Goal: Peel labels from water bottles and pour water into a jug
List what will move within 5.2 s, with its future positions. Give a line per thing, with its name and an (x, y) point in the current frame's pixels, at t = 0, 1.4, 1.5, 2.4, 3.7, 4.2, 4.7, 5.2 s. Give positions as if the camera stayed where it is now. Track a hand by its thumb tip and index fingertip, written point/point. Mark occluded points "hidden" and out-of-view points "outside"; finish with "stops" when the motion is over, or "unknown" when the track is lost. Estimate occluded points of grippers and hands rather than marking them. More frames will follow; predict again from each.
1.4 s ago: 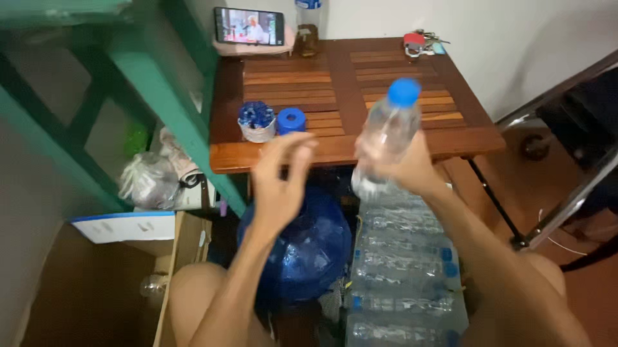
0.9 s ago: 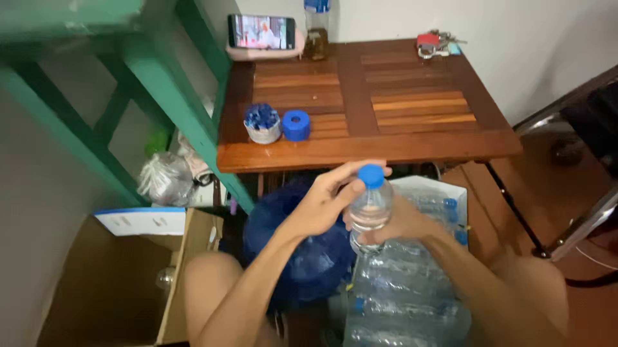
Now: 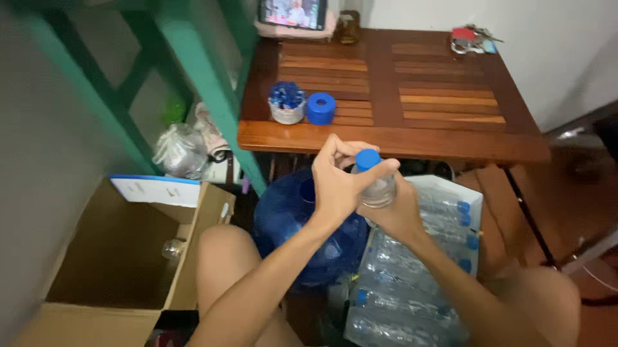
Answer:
clear unlabeled plastic water bottle: (376, 185) (367, 198) (367, 198) (375, 196) (383, 193) stops
small blue bottle cap: (367, 160) (308, 151) (311, 151) (308, 157) (299, 148) (307, 154) (303, 149) (309, 148)
left hand: (396, 164)/(358, 157) (307, 122)/(318, 154) (311, 124)/(319, 155) (311, 130)/(317, 161) (324, 132)/(318, 156) (335, 162)/(320, 162) (327, 137)/(323, 155) (310, 124)/(316, 152)
right hand: (351, 206)/(374, 172) (355, 216)/(363, 179) (356, 215)/(364, 178) (373, 212)/(364, 170) (382, 206)/(364, 166) stops

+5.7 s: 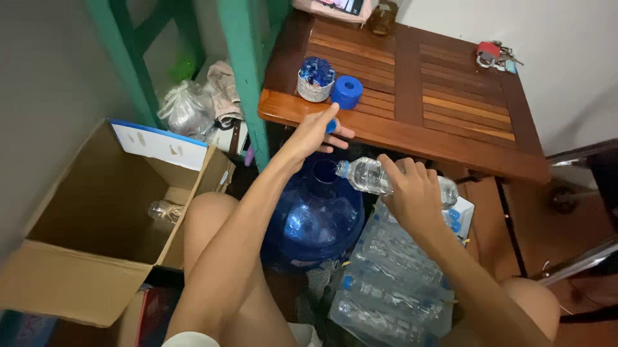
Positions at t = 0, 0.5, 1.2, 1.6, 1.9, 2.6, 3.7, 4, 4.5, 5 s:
clear unlabeled plastic water bottle: (395, 180) (397, 178) (398, 177) (399, 176) (399, 175) (402, 173) (409, 159) (399, 140) (409, 160) (393, 167)
small blue bottle cap: (331, 125) (331, 123) (330, 122) (328, 123) (328, 121) (319, 115) (309, 112) (311, 113) (319, 107) (382, 135)
left hand: (338, 103)/(337, 131) (335, 101)/(336, 129) (336, 99)/(336, 125) (335, 98)/(335, 125) (334, 98)/(334, 125) (323, 91)/(327, 119) (312, 84)/(318, 113) (312, 86)/(320, 114) (318, 95)/(330, 106) (389, 134)/(387, 120)
right hand: (391, 196)/(383, 159) (391, 195)/(383, 156) (391, 194)/(383, 154) (393, 195)/(383, 153) (392, 195)/(384, 153) (394, 194)/(383, 153) (391, 162)/(379, 145) (373, 147)/(368, 144) (400, 186)/(384, 149) (370, 188)/(398, 160)

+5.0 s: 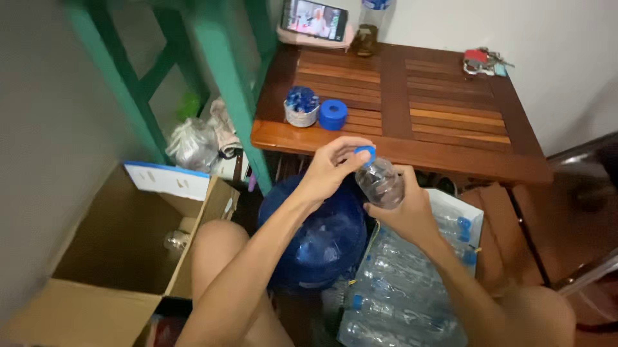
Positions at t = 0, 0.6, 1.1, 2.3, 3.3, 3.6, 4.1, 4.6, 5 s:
clear unlabeled plastic water bottle: (382, 183) (397, 187) (391, 187) (436, 205) (422, 298) (424, 293) (413, 279) hidden hidden
small blue bottle cap: (365, 154) (383, 160) (375, 162) (442, 161) (470, 322) hidden hidden hidden hidden
clear La Vie water bottle with blue cap: (177, 241) (177, 241) (177, 241) (177, 241) (177, 241) (177, 241) (177, 241) (177, 241) (192, 258)
blue La Vie bottle label: hidden hidden hidden hidden hidden hidden hidden (162, 248) (188, 256)
left hand: (371, 153)/(370, 139) (389, 161)/(391, 146) (384, 162)/(389, 148) (409, 173)/(417, 162) (383, 305)/(397, 282) (392, 303)/(405, 277) (373, 218)/(369, 203) (151, 216)/(149, 212) (183, 240)/(180, 239)
right hand: (361, 205)/(387, 175) (376, 212)/(402, 183) (368, 215)/(393, 185) (417, 214)/(404, 191) (454, 322)/(443, 296) (454, 315)/(448, 289) (396, 220)/(397, 220) (180, 194)/(178, 193) (182, 221)/(184, 220)

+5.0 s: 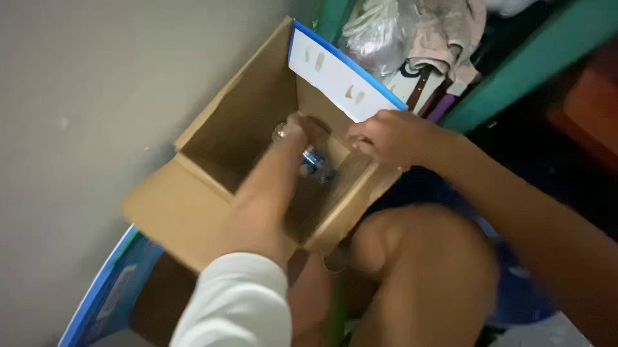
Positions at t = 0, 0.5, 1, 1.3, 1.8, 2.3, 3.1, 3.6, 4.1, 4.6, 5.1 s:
clear La Vie water bottle with blue cap: (307, 157) (322, 151) (390, 96) (614, 86) outside outside outside hidden hidden hidden hidden
blue La Vie bottle label: (312, 161) (335, 157) (452, 108) hidden hidden hidden hidden hidden hidden hidden hidden
left hand: (307, 134)/(305, 131) (350, 141)/(349, 131) (398, 129)/(428, 75) (573, 129)/outside unknown
right hand: (359, 145)/(357, 142) (368, 141)/(362, 132) outside outside outside outside outside outside outside outside outside

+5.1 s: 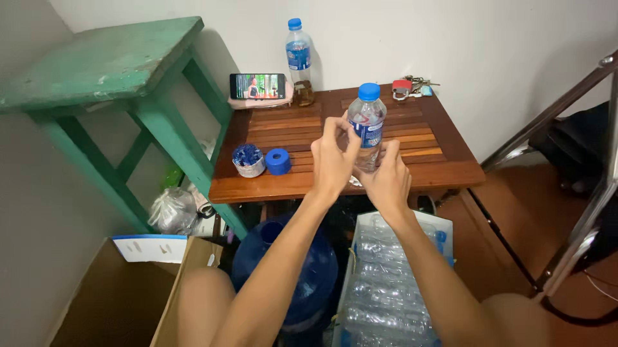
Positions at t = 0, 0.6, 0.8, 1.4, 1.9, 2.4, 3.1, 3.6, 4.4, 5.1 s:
clear La Vie water bottle with blue cap: (365, 133) (365, 134) (364, 133) (365, 132) (368, 134) (369, 136) (370, 116) (373, 118) (369, 117) (365, 118)
blue La Vie bottle label: (367, 132) (367, 133) (365, 132) (366, 133) (361, 132) (340, 134) (343, 144) (344, 150) (257, 161) (330, 218)
left hand: (351, 131)/(348, 130) (365, 133)/(349, 129) (366, 137)/(353, 134) (352, 136)/(351, 137) (337, 133)/(336, 132) (301, 127)/(298, 125) (319, 176)/(324, 173) (312, 181)/(316, 178) (236, 164)/(246, 157) (337, 206)/(324, 170)
right hand: (352, 168)/(380, 150) (357, 168)/(381, 151) (365, 166)/(381, 152) (369, 158)/(380, 138) (351, 165)/(366, 135) (344, 161)/(366, 134) (347, 138)/(385, 115) (347, 135)/(388, 116) (339, 146)/(381, 120) (346, 201)/(343, 192)

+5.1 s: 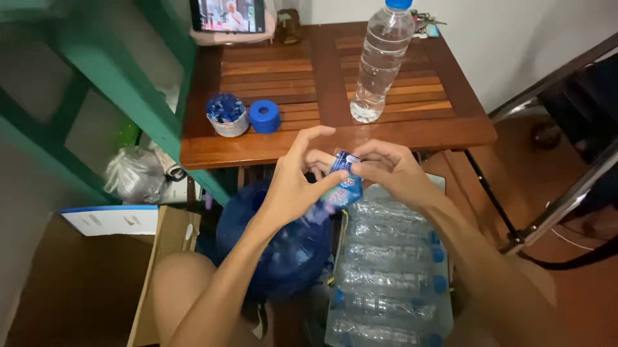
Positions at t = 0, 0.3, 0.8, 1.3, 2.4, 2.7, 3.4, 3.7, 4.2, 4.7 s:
blue La Vie bottle label: (338, 187) (354, 144) (354, 145) (327, 144) (319, 141) (327, 145) (328, 145) (325, 141) (325, 136) (332, 140)
left hand: (350, 175)/(333, 130) (336, 159)/(317, 142) (340, 149)/(371, 175) (312, 139)/(320, 130) (335, 169)/(330, 128) (340, 167)/(332, 137) (334, 170)/(331, 141) (334, 171)/(332, 141) (335, 172)/(335, 139) (338, 169)/(338, 137)
right hand: (354, 167)/(350, 155) (363, 149)/(365, 138) (362, 139)/(369, 126) (343, 171)/(345, 162) (343, 175)/(341, 161) (347, 174)/(347, 164) (349, 171)/(348, 162) (352, 168)/(349, 166) (345, 176)/(345, 163) (349, 171)/(349, 165)

